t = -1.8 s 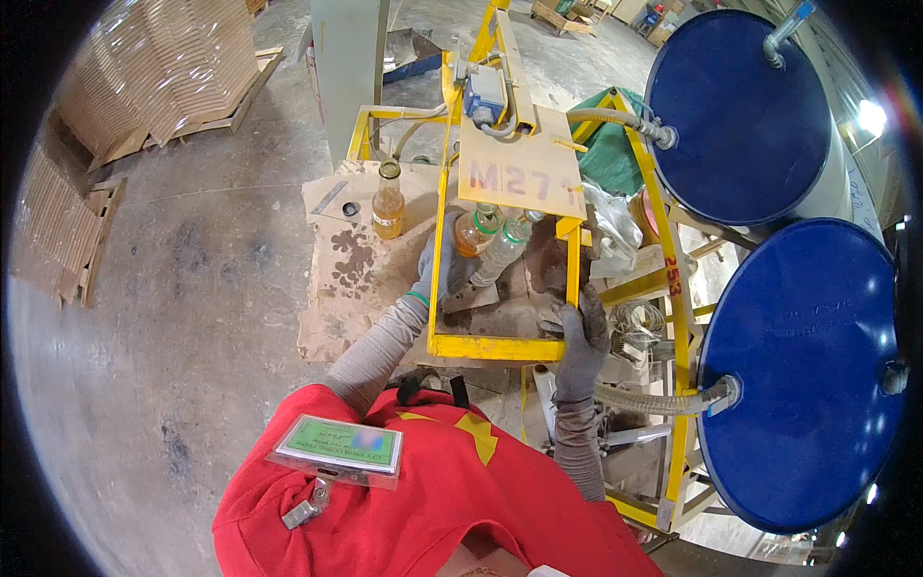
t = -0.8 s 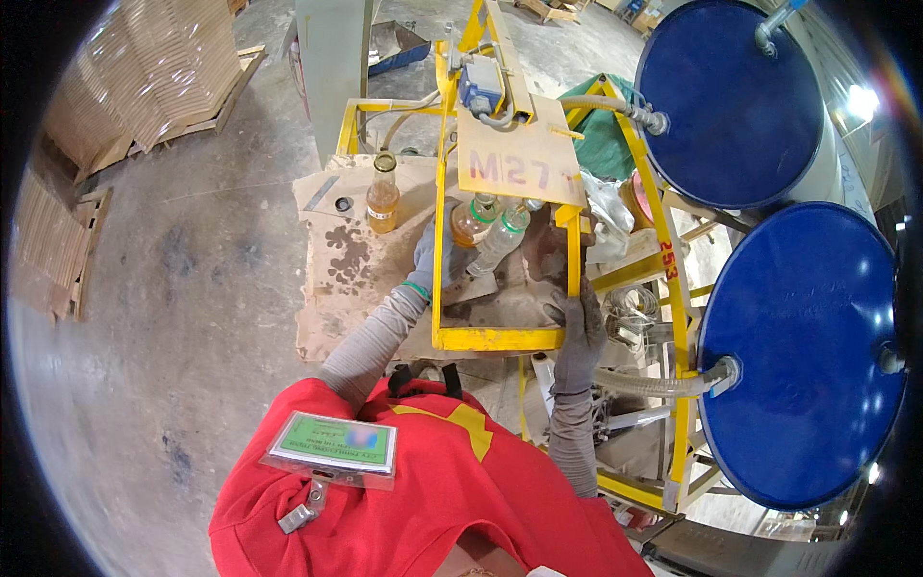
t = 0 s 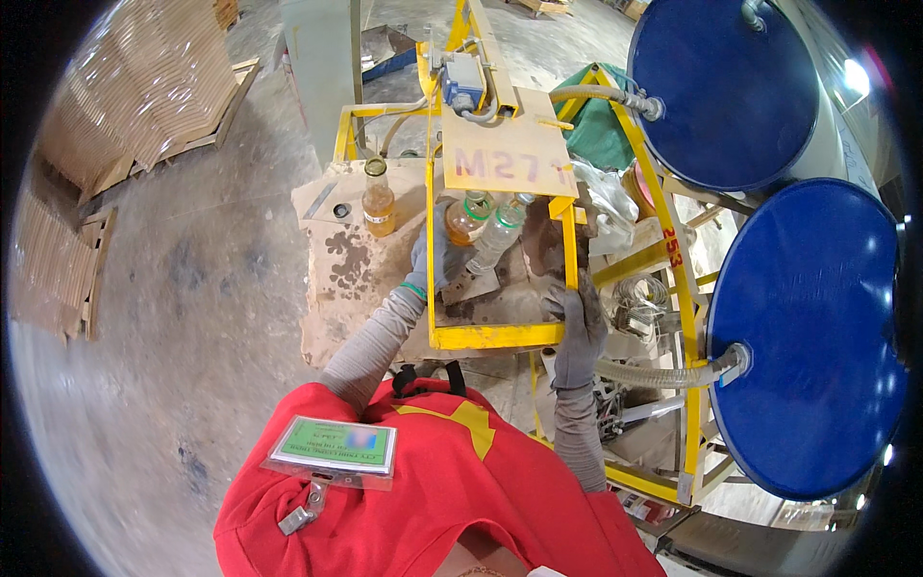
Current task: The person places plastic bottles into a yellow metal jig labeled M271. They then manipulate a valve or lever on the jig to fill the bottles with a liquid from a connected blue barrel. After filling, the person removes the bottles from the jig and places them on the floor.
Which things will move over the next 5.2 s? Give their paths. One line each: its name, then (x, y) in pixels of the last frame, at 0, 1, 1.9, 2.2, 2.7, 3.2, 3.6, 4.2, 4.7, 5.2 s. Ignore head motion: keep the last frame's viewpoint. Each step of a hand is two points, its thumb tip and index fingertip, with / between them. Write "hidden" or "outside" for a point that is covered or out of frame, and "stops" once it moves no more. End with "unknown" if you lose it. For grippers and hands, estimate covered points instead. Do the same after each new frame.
right hand: (574, 296)/(579, 274) (570, 297)/(574, 276) (573, 297)/(579, 275) (573, 301)/(582, 277) (559, 320)/(562, 297) (516, 349)/(550, 308) (536, 337)/(548, 310) (537, 329)/(549, 319) stops

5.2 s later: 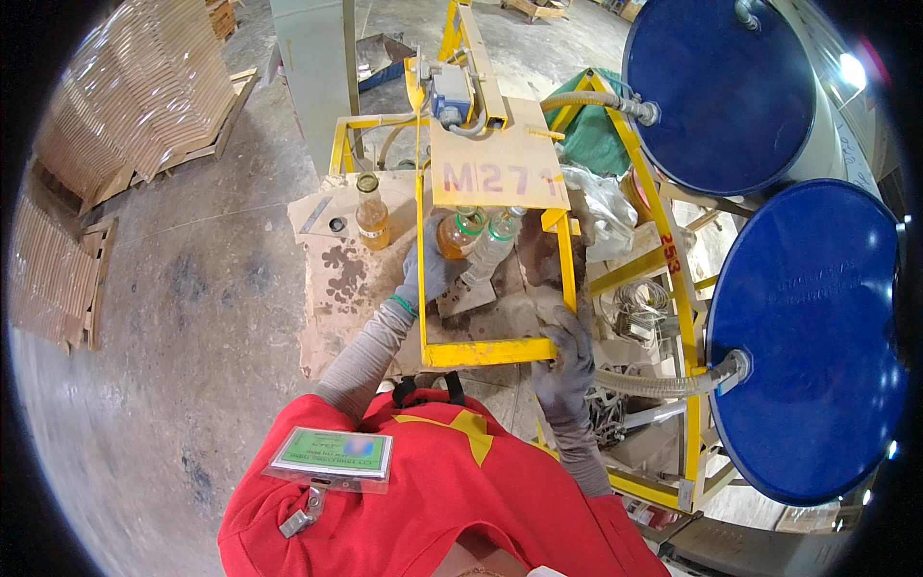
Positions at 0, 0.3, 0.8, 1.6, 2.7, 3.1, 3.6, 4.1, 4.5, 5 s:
yellow U-shaped metal lever: (492, 352) (497, 353) (515, 331) (555, 133) (599, 83) (598, 80) (602, 91) (603, 81) stops
green-ringed plastic bottle of amber liquid: (457, 235) (457, 236) (456, 236) (459, 236) (455, 240) (457, 241) (460, 237) (450, 238) (450, 258) (448, 268)
left hand: (469, 260)/(449, 215) (470, 258)/(450, 218) (471, 260)/(451, 218) (480, 266)/(451, 214) (469, 266)/(446, 217) (469, 262)/(450, 221) (474, 264)/(457, 216) (467, 267)/(449, 218) (467, 281)/(455, 229) (461, 291)/(462, 239)
right hand: (536, 345)/(548, 331) (544, 350)/(556, 328) (576, 336)/(600, 275) (623, 175)/(658, 97) (604, 12)/outside (599, 7)/outside (629, 63)/(635, 49) (564, 281)/(586, 261) (510, 300)/(529, 277) (486, 282)/(520, 252)

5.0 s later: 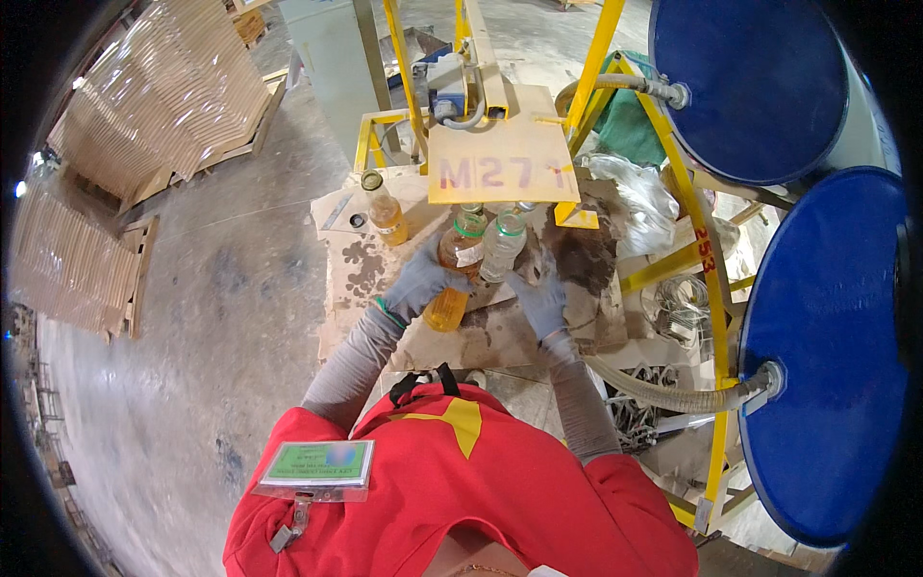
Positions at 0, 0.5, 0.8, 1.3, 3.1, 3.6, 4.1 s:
green-ringed plastic bottle of amber liquid: (457, 265) (379, 280) (293, 325) (338, 301) (386, 272) stops
green-ringed clear plastic bottle: (502, 248) (501, 247) (498, 246) (506, 267) (556, 357) (571, 362) (590, 363)
glass bottle partly filled with amber liquid: (384, 211) (384, 211) (384, 211) (384, 211) (364, 210) (275, 248) (469, 321)
left hand: (471, 289)/(473, 235) (400, 304)/(381, 250) (320, 340)/(288, 304) (369, 317)/(339, 277) (369, 204)/(353, 184) (273, 259)/(251, 196) (466, 316)/(460, 276)
right hand: (504, 279)/(540, 247) (483, 266)/(529, 227) (482, 259)/(512, 225) (494, 278)/(527, 248) (537, 370)/(583, 340) (540, 373)/(580, 347) (549, 371)/(593, 341)

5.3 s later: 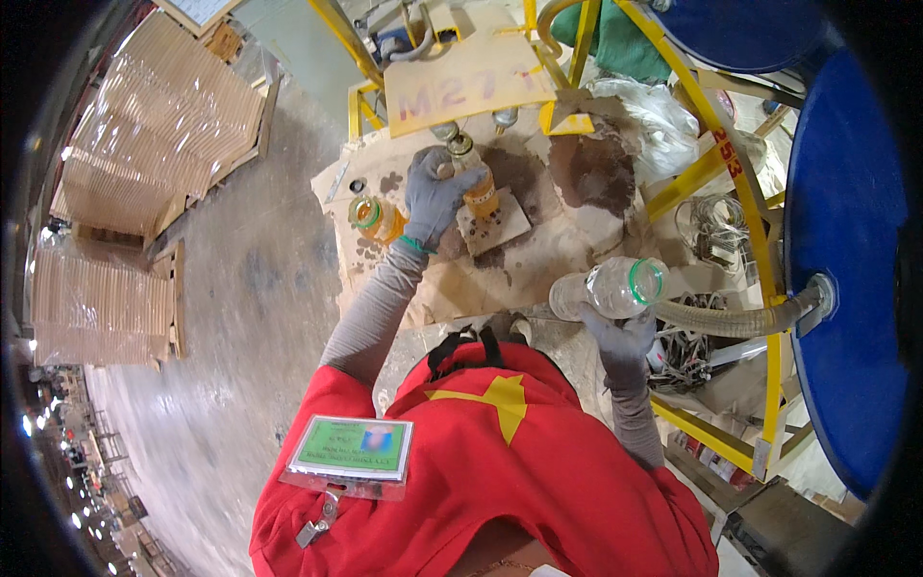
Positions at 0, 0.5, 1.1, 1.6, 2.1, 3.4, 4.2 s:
green-ringed plastic bottle of amber liquid: (378, 219) (378, 219) (378, 219) (378, 219) (378, 219) (378, 219) (300, 331)
green-ringed clear plastic bottle: (609, 290) (610, 286) (603, 278) (603, 277) (604, 275) (600, 255) (507, 285)
left hand: (482, 173)/(460, 159) (482, 171)/(465, 159) (489, 193)/(447, 148) (494, 206)/(459, 164) (493, 207)/(468, 173) (415, 267)/(369, 255) (360, 310)/(320, 301)
right hand: (578, 309)/(623, 269) (578, 310)/(625, 268) (578, 303)/(617, 262) (577, 305)/(615, 262) (576, 302)/(615, 257) (583, 278)/(615, 230) (498, 311)/(515, 251)

